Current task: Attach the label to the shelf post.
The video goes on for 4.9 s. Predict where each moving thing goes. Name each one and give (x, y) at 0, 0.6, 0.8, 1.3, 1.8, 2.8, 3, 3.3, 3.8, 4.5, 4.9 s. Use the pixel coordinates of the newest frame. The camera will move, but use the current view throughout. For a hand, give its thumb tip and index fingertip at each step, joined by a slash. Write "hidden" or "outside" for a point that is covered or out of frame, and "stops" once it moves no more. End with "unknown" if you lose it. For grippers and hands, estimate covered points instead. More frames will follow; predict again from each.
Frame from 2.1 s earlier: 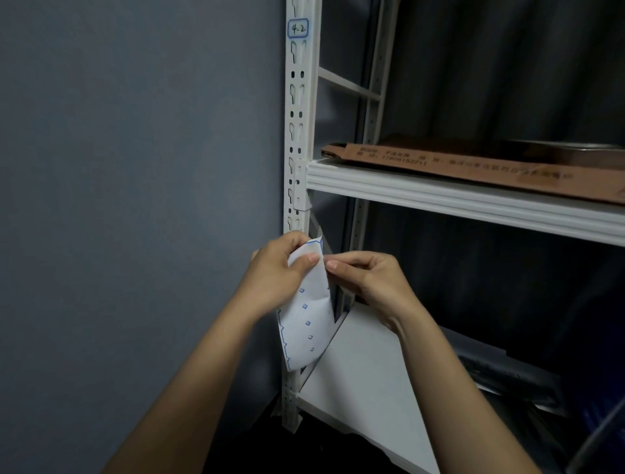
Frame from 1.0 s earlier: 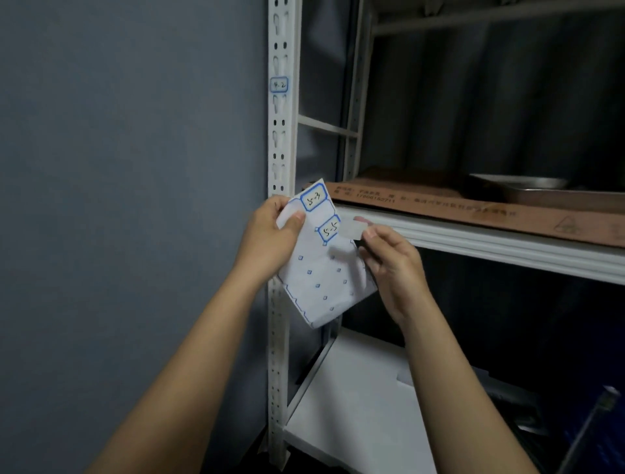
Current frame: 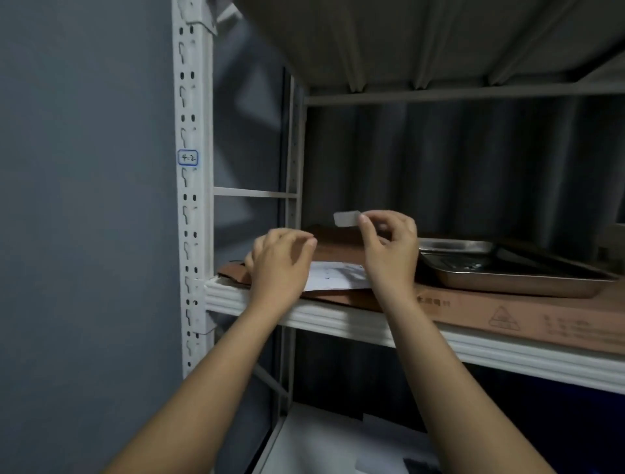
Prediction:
blue-bordered label marked 5-4: (347, 218) (189, 300) (130, 359) (111, 471) (165, 445) (178, 417) (182, 401) (178, 387) (181, 386) (178, 393) (183, 400)
left hand: (311, 236)/(312, 232) (196, 307)/(197, 296) (136, 356)/(143, 341) (92, 441)/(114, 450) (134, 438)/(138, 432) (141, 431)/(151, 425) (160, 416)/(159, 401) (170, 387)/(175, 379) (174, 386)/(179, 379) (177, 387)/(176, 389) (179, 394)/(178, 397)
right hand: (360, 215)/(358, 216) (205, 306)/(199, 296) (154, 366)/(146, 345) (153, 440)/(148, 436) (185, 441)/(181, 440) (194, 421)/(190, 417) (198, 407)/(195, 403) (196, 387)/(193, 387) (198, 384)/(193, 386) (194, 395)/(192, 394) (197, 401)/(197, 400)

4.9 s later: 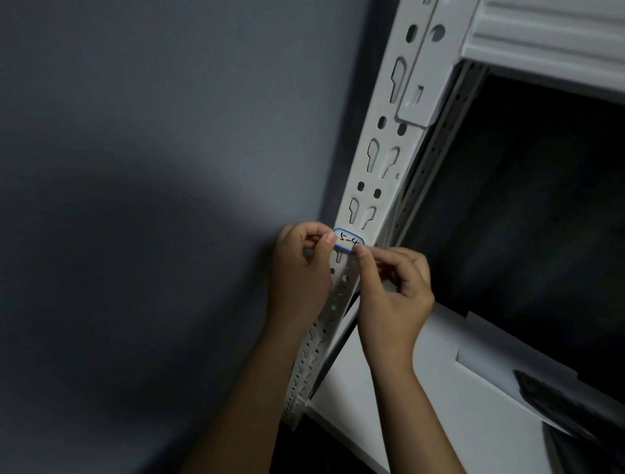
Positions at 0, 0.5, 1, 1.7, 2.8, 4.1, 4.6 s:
left hand: (328, 230)/(334, 235) (331, 225)/(337, 230) (333, 225)/(337, 231) (333, 225)/(320, 222) (305, 231)/(321, 222) (294, 246)/(314, 235) (354, 221)/(381, 212)
right hand: (360, 248)/(363, 247) (363, 243)/(365, 244) (364, 244)/(364, 244) (367, 244)/(401, 244) (361, 225)/(334, 192) (354, 351)/(339, 289) (398, 285)/(376, 264)

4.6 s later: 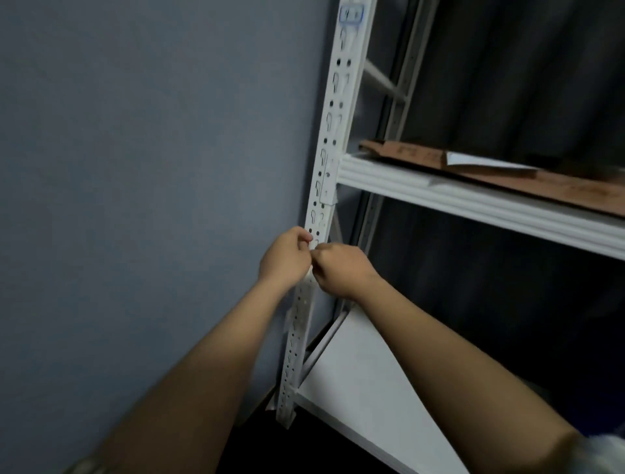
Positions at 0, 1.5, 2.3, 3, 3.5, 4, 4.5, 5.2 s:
left hand: (300, 239)/(311, 237) (344, 3)/outside (339, 16)/(340, 7) (340, 15)/(347, 0) (339, 14)/(340, 13) (344, 0)/(343, 8) (345, 5)/(339, 11) (346, 8)/(340, 10)
right hand: (315, 259)/(310, 256) (357, 6)/outside (360, 4)/outside stops

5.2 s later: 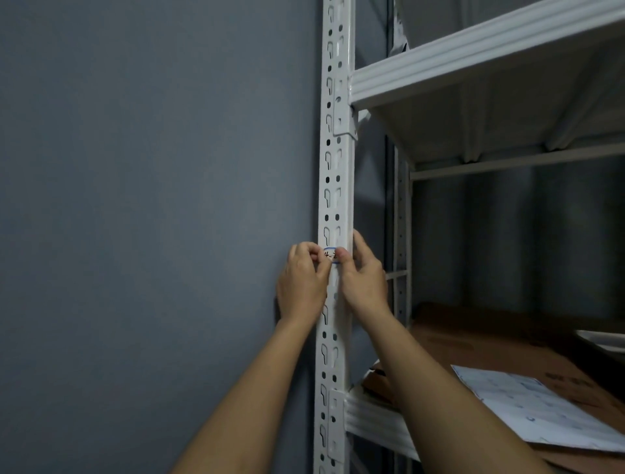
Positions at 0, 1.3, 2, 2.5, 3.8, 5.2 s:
right hand: (337, 248)/(346, 228) (316, 250)/(315, 244) (326, 249)/(316, 247) (333, 252)/(326, 252) (345, 230)/(347, 194) (346, 244)/(351, 215)

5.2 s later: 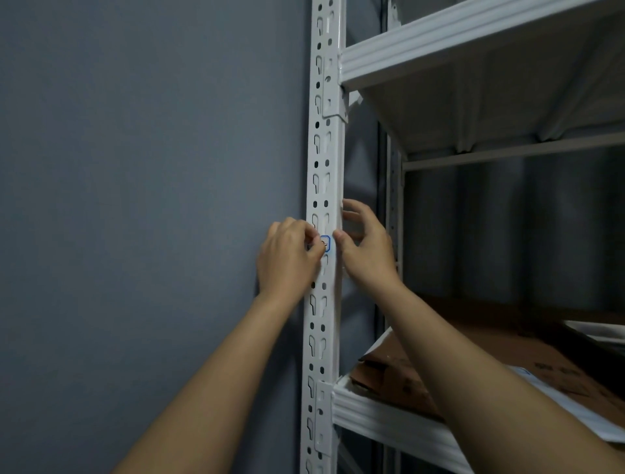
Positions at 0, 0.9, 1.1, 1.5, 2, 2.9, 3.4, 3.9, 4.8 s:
piece of blue-bordered 4-2 label: (322, 241) (324, 241) (325, 241) (322, 240) (324, 241) (318, 237) (315, 239) (320, 243) (344, 242)
left hand: (318, 232)/(313, 238) (324, 231)/(318, 238) (322, 233)/(315, 240) (320, 233)/(316, 229) (318, 237)/(318, 236) (287, 251)/(296, 230) (293, 254)/(302, 237) (290, 257)/(300, 241) (312, 256)/(323, 244)
right hand: (335, 231)/(340, 201) (336, 231)/(342, 200) (336, 231)/(343, 201) (336, 231)/(346, 200) (337, 231)/(347, 198) (318, 225)/(312, 220) (312, 232)/(307, 234) (325, 243)/(321, 241) (346, 242)/(342, 239)

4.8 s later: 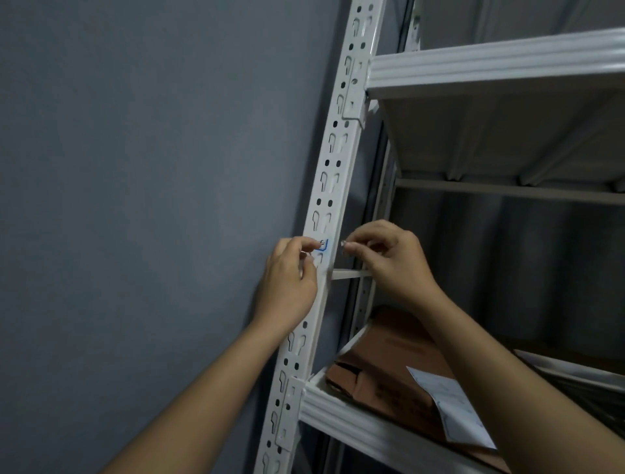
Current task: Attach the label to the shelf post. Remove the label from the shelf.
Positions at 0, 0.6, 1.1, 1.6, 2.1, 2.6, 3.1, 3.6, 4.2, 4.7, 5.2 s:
piece of blue-bordered 4-2 label: (344, 244) (365, 242) (343, 306) (334, 318) (361, 325) (379, 318) (413, 317) (612, 357) hidden hidden hidden
left hand: (309, 252)/(322, 243) (363, 243)/(368, 243) (343, 304)/(357, 311) (330, 302)/(340, 317) (361, 317)/(372, 337) (362, 301)/(385, 317) (408, 318)/(406, 315) (616, 360)/(608, 357) outside outside (621, 378)/(607, 368)
right hand: (346, 245)/(342, 241) (370, 251)/(366, 237) (345, 312)/(347, 303) (347, 325)/(363, 280) (365, 320)/(375, 287) (381, 320)/(409, 277) (423, 317)/(438, 280) outside/(617, 339) outside outside outside

